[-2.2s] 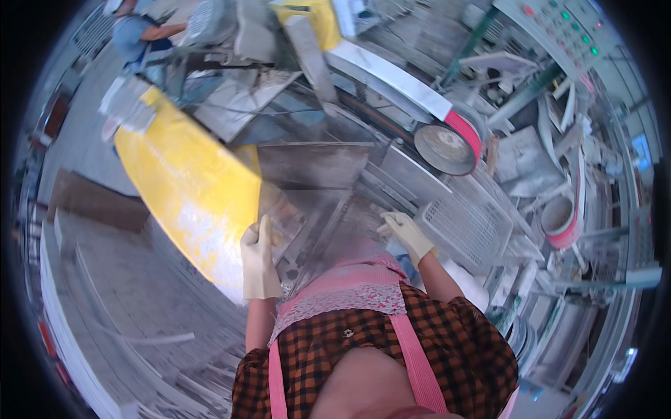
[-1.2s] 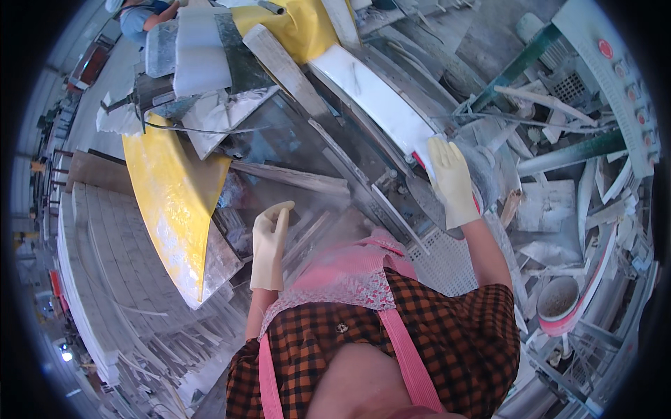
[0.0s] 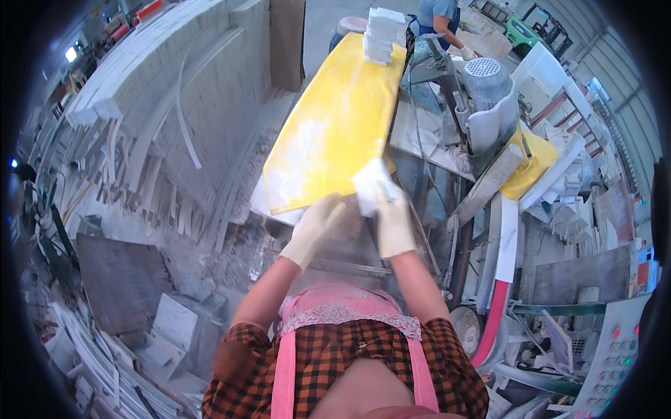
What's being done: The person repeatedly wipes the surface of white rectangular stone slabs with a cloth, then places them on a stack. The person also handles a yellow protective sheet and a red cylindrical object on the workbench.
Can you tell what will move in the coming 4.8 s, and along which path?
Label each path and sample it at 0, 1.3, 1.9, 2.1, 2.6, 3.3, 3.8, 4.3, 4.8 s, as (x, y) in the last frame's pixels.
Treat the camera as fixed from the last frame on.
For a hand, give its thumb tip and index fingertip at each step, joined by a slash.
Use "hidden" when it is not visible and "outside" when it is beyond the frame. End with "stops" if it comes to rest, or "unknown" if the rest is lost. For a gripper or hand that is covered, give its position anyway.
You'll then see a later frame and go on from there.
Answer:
small white marble tile: (374, 185) (318, 174) (328, 171) (329, 169) (324, 170) stops
left hand: (342, 208)/(335, 197) (325, 174)/(316, 175) (330, 179)/(329, 176) (330, 178)/(328, 174) (330, 175)/(322, 176) (327, 177)/(320, 176) (328, 171)/(320, 175) (329, 176)/(322, 176) (326, 179)/(324, 176)
right hand: (379, 190)/(370, 186) (488, 287)/(497, 286) (491, 284)/(504, 285) (490, 286)/(503, 287) (488, 289)/(500, 291) (490, 293)/(499, 295) (487, 298)/(498, 299) (490, 301)/(497, 302) (491, 303)/(497, 304)

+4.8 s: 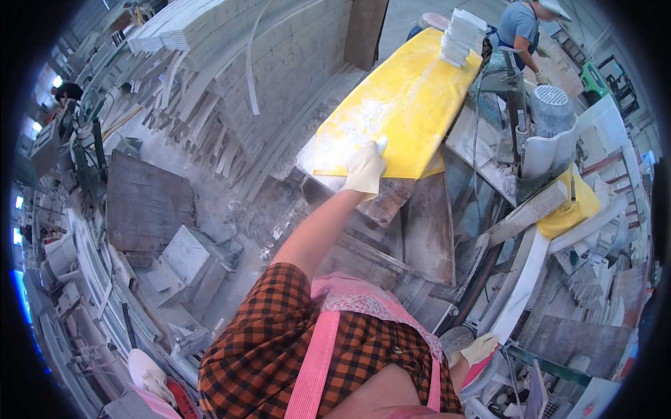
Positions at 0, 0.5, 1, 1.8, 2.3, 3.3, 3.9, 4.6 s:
small white marble tile: (376, 147) (376, 147) (373, 149) (352, 148) hidden hidden (364, 143) (354, 156)
small white marble tile: (500, 331) (500, 331) (500, 331) (528, 347) (524, 348) (527, 288) (371, 146) (360, 148)
left hand: (376, 157)/(374, 154) (378, 157)/(373, 153) (380, 155)/(371, 149) (359, 145)/(356, 135) (419, 156)/(416, 144) (398, 149)/(394, 141) (374, 129)/(372, 140) (377, 144)/(368, 132)
right hand: (491, 333)/(496, 337) (489, 336)/(496, 339) (485, 338)/(493, 341) (476, 336)/(501, 331) (499, 317)/(507, 311) (507, 265)/(501, 268) (373, 144)/(379, 145) (485, 292)/(485, 287)

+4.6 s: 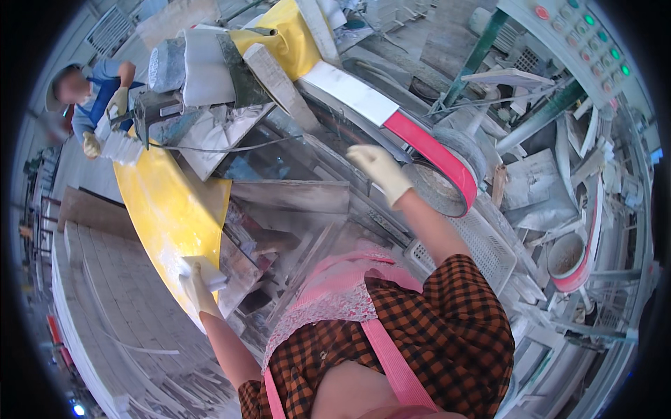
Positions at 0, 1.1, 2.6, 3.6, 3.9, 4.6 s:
small white marble tile: (382, 110) (355, 94) (197, 260) (194, 268) stops
left hand: (194, 262)/(187, 264) (197, 275)/(181, 285) (206, 252)/(189, 268) (199, 263)/(184, 278) stops
right hand: (353, 157)/(350, 153) (359, 111)/(346, 98) (223, 251)/(214, 241) (365, 150)/(370, 151) stops

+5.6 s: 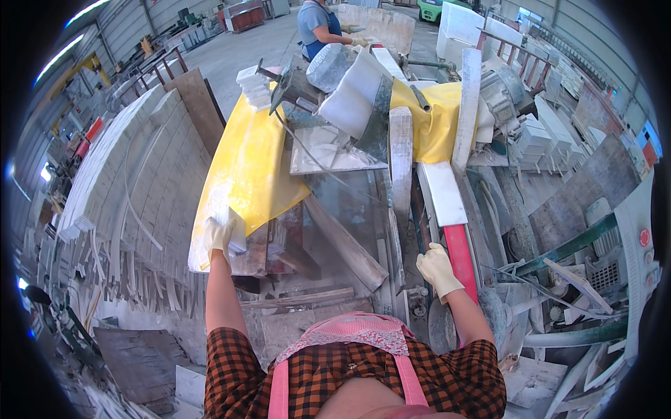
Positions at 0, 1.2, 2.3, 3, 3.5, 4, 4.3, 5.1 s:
small white marble tile: (452, 214) (452, 214) (452, 214) (452, 214) (452, 214) (452, 214) (452, 214) (458, 242)

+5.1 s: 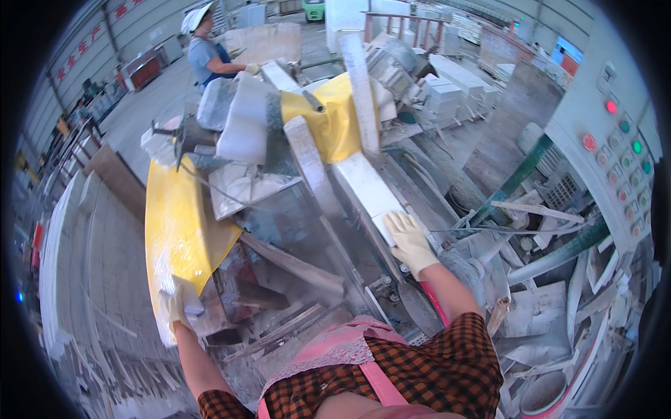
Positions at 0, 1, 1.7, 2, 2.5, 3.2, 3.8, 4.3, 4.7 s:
small white marble tile: (393, 225) (374, 194) (191, 267) (165, 293) (185, 289) stops
small white marble tile: hidden hidden (367, 188) (367, 188) (367, 188) (360, 177) (385, 211) (386, 215) (377, 203)
right hand: (395, 242)/(387, 218) (373, 209)/(369, 192) (217, 255)/(222, 247) (187, 290)/(188, 278) (302, 218)/(301, 216) (343, 190)/(351, 171) (361, 220)/(368, 200) (382, 227)/(377, 206) (371, 204)/(366, 188)

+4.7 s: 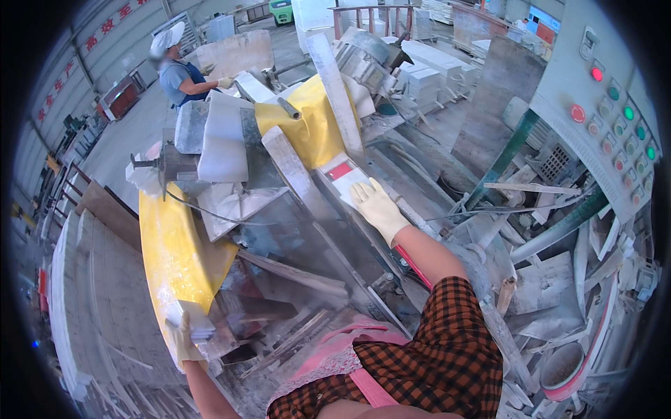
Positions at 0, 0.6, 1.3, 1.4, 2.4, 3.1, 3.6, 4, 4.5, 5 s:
small white marble tile: (332, 163) (332, 163) (332, 163) (336, 167) (188, 301) (186, 313) (189, 310) (188, 315) (184, 321) (181, 325)
left hand: (183, 313)/(168, 315) (186, 315)/(170, 319) (188, 316)/(170, 319) (189, 316)/(170, 320) (189, 308)/(194, 299) (208, 303)/(185, 305) (211, 312)/(180, 300) (213, 319)/(176, 298) (182, 325)/(175, 336) (180, 330)/(177, 331)
right hand: (362, 204)/(354, 188) (360, 203)/(349, 185) (348, 191)/(346, 181) (348, 186)/(346, 177) (205, 298)/(204, 284) (218, 326)/(213, 295) (216, 323)/(212, 312) (200, 276)/(190, 274) (182, 281)/(187, 297) (181, 289)/(186, 299)

